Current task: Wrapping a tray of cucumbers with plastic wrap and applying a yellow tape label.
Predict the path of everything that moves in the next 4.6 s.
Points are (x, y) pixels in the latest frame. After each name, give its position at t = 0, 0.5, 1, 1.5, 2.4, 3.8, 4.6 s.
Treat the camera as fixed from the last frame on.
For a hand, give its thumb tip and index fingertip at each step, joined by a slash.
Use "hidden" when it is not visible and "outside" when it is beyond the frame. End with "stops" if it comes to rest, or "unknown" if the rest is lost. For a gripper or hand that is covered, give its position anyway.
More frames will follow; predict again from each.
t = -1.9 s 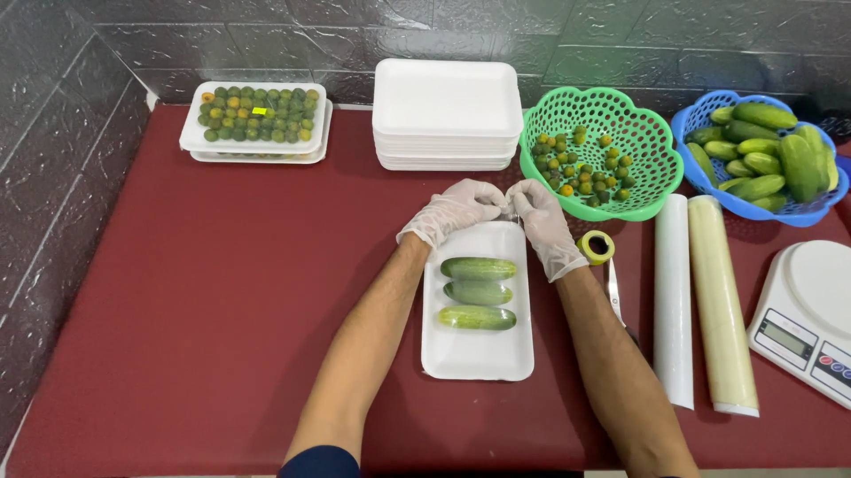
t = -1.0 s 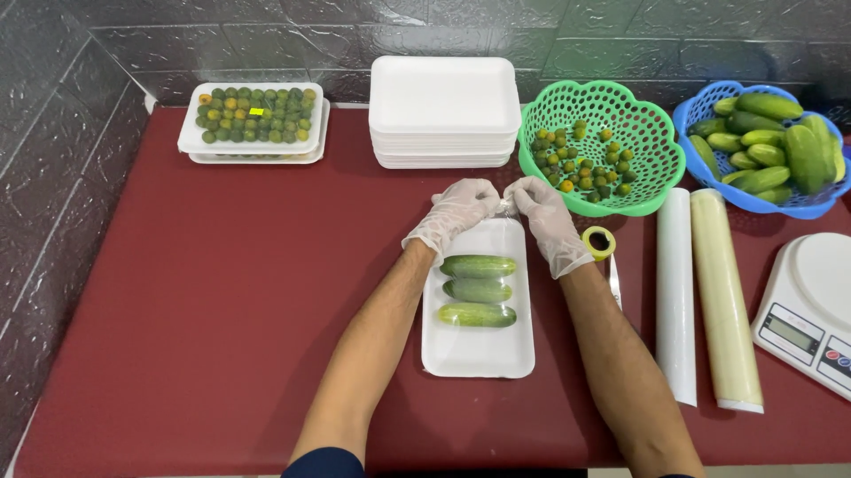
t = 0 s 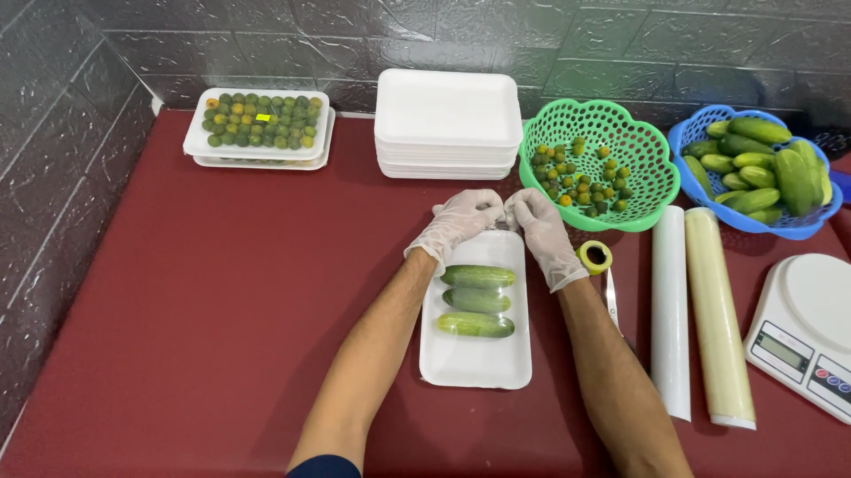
left hand: (502, 209)/(504, 214) (509, 216)/(509, 216) (502, 217)/(509, 215) (507, 212)/(510, 213) (507, 206)/(506, 211) (497, 232)/(491, 231) (502, 233)/(497, 231)

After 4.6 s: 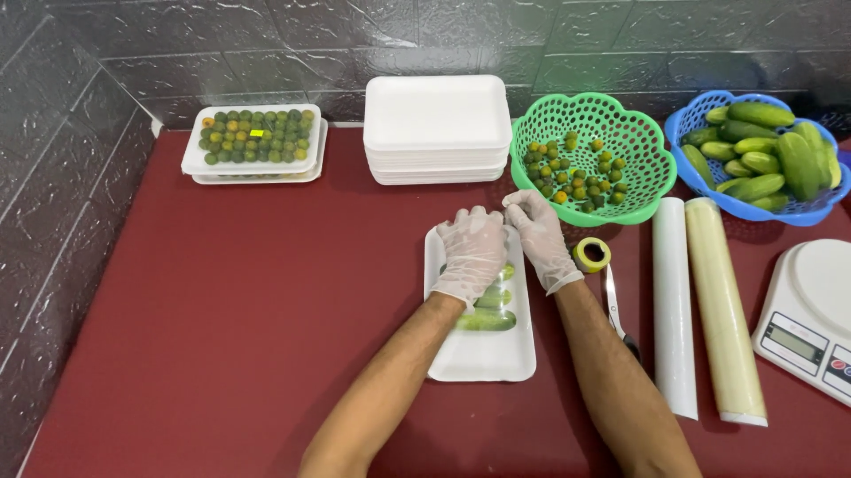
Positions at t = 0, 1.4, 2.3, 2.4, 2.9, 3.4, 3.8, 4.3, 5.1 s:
left hand: (501, 235)/(496, 232) (496, 232)/(489, 237) (504, 237)/(496, 240) (505, 237)/(496, 239) (504, 248)/(495, 240) (505, 242)/(495, 241) (502, 243)/(493, 239) (505, 262)/(494, 236) (474, 222)/(475, 224)
right hand: (509, 208)/(505, 201) (504, 207)/(499, 200) (513, 198)/(506, 215) (510, 197)/(507, 219) (507, 201)/(503, 219) (504, 203)/(505, 224) (507, 202)/(508, 228) (513, 204)/(506, 218) (512, 219)/(516, 227)

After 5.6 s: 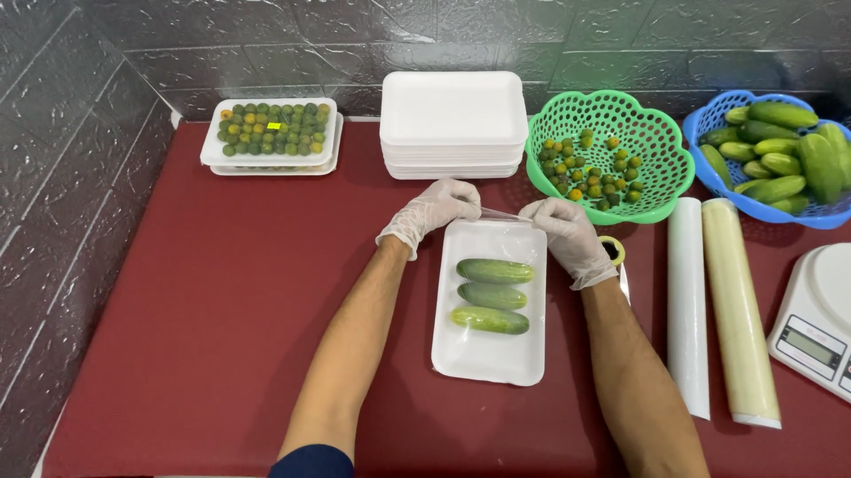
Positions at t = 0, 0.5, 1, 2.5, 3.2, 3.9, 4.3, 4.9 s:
left hand: (479, 217)/(483, 212) (475, 216)/(477, 209) (459, 218)/(471, 215) (458, 208)/(457, 213) (447, 204)/(452, 207) (443, 197)/(447, 200) (452, 202)/(454, 201) (447, 214)/(456, 202)
right hand: (530, 218)/(535, 226) (519, 211)/(526, 216) (518, 213)/(523, 215) (523, 207)/(520, 203) (522, 203)/(518, 202) (528, 195)/(525, 196) (530, 197)/(527, 198) (525, 205)/(513, 208)

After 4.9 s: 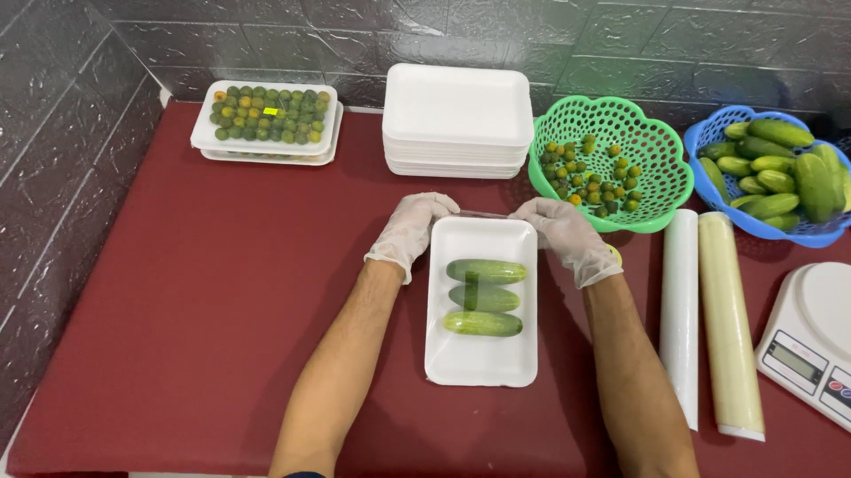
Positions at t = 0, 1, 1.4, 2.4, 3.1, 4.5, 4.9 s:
white tray of cucumbers in plastic wrap: (483, 301) (479, 300) (478, 300) (479, 298) (479, 295) (490, 281) (489, 276)
left hand: (446, 219)/(455, 207) (444, 219)/(444, 219) (444, 225)/(439, 226) (442, 221)/(437, 222) (441, 221)/(441, 220) (419, 240)/(418, 234) (424, 270)/(413, 259)
right hand: (525, 215)/(512, 217) (508, 227)/(509, 227) (509, 224)/(509, 224) (506, 225)/(506, 227) (506, 224)/(511, 225) (473, 206)/(475, 198) (455, 213)/(451, 202)

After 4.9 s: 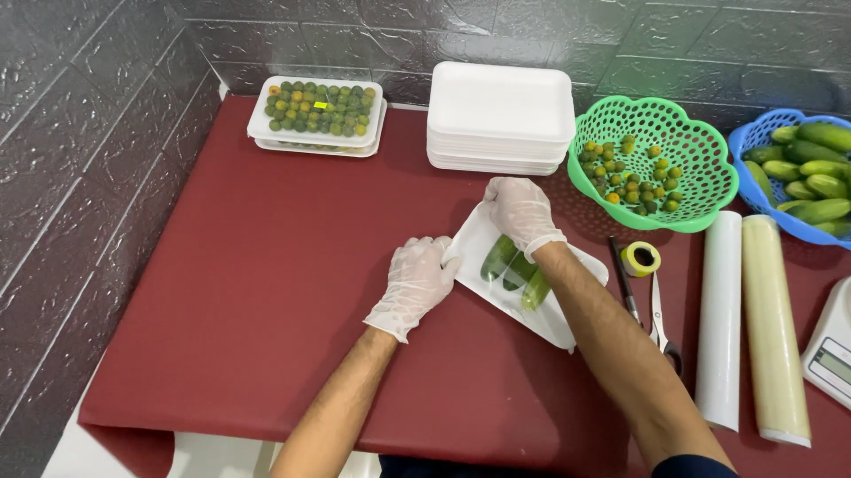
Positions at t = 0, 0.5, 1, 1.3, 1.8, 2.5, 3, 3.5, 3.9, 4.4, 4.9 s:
white tray of cucumbers in plastic wrap: (524, 271) (524, 263) (524, 258) (528, 258) (538, 259) stops
yellow label tape roll: (641, 259) (641, 259) (641, 259) (641, 259) (640, 257) (641, 256) (627, 249) (612, 256) (604, 248) (604, 246) (614, 257)
black pen: (624, 280) (624, 280) (624, 280) (624, 280) (624, 280) (624, 280) (624, 280) (624, 280) (626, 276) (661, 236) (662, 177)
left hand: (459, 263)/(448, 253) (462, 291)/(449, 263) (461, 299)/(445, 268) (460, 298)/(448, 266) (502, 281)/(496, 250) (606, 265)/(599, 244) (609, 257)/(636, 220) (615, 261)/(621, 235) (604, 252)/(610, 227) (606, 249)/(607, 224) (624, 264)/(631, 236)
right hand: (490, 209)/(486, 198) (471, 217)/(466, 209) (467, 224)/(461, 222) (482, 226)/(482, 220) (627, 263)/(630, 251) (636, 265)/(646, 257) (626, 256)/(651, 242) (627, 257)/(642, 247) (626, 291)/(640, 283) (652, 258)/(651, 252) (624, 206)/(620, 190)

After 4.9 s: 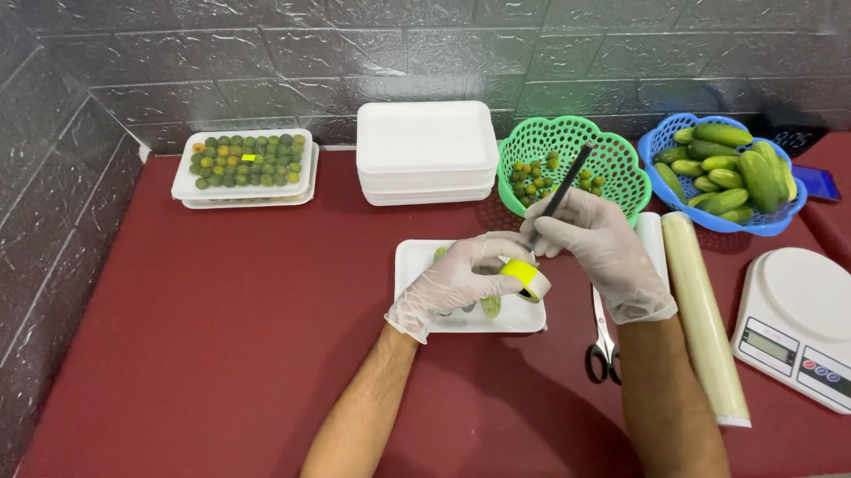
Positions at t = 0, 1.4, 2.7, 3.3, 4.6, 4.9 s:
yellow label tape roll: (525, 279) (524, 282) (496, 263) stops
black pen: (558, 197) (550, 209) (594, 231) (588, 241) stops
left hand: (538, 283)/(543, 254) (524, 296)/(524, 265) (507, 277)/(507, 245) stops
right hand: (532, 227)/(527, 211) (510, 224)/(514, 226) (514, 256)/(529, 253) stops

